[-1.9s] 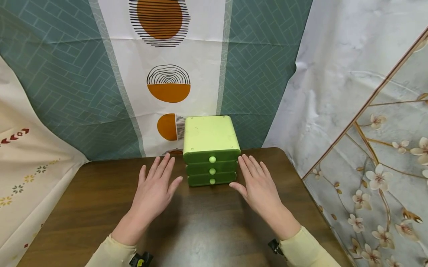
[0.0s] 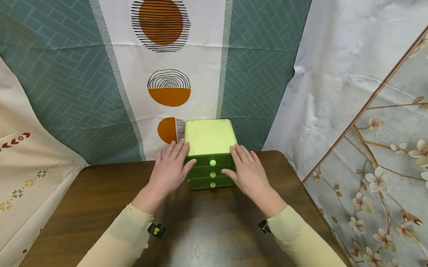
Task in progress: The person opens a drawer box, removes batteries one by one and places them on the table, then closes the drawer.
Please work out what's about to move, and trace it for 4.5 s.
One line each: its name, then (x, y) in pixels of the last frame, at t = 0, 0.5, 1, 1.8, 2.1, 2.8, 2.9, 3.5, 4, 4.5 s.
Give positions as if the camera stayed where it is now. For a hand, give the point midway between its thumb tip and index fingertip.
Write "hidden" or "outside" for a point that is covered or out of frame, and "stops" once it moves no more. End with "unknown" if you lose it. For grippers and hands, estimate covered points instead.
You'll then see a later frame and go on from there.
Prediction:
left hand: (190, 152) (192, 152) (193, 154) (196, 140) (196, 137) (195, 134) stops
right hand: (225, 159) (225, 160) (226, 161) (226, 162) (222, 166) (217, 171) (216, 170) (213, 170) (213, 171) (214, 174)

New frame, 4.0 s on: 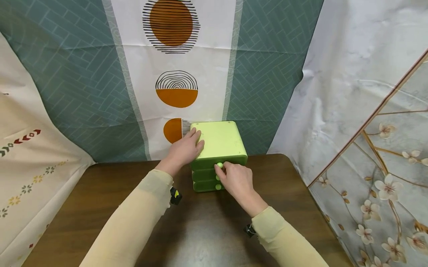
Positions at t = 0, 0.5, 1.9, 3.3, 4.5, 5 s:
green plastic drawer with round knob: (219, 162) (220, 164) (221, 171) (221, 176) (222, 179) (223, 180)
right hand: (219, 173) (220, 175) (223, 188) (224, 198) (225, 203) (226, 204)

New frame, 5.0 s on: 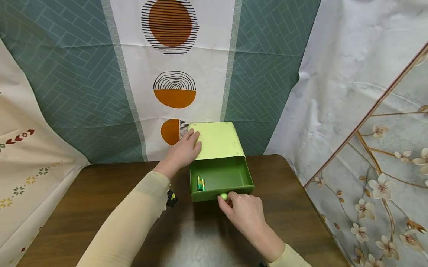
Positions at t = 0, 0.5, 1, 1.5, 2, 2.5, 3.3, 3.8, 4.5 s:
right hand: (225, 205) (225, 206) (225, 206) (223, 206) (224, 205) (221, 206) (213, 184) (210, 177) (206, 176)

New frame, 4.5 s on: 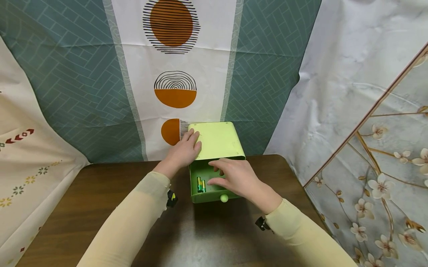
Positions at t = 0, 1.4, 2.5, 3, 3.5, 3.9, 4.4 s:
right hand: (207, 176) (203, 187) (202, 188) (201, 187) (201, 187) (202, 187) (205, 187)

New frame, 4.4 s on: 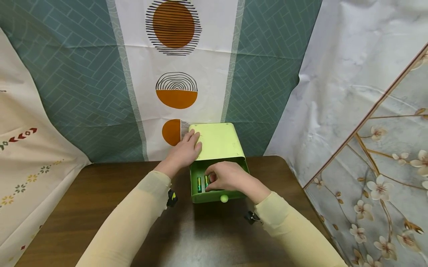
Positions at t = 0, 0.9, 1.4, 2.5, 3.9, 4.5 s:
green and gold battery: (207, 182) (219, 172) (231, 171) (260, 169) (264, 192) (262, 196)
right hand: (205, 187) (216, 176) (227, 173) (258, 171) (262, 196) (261, 199)

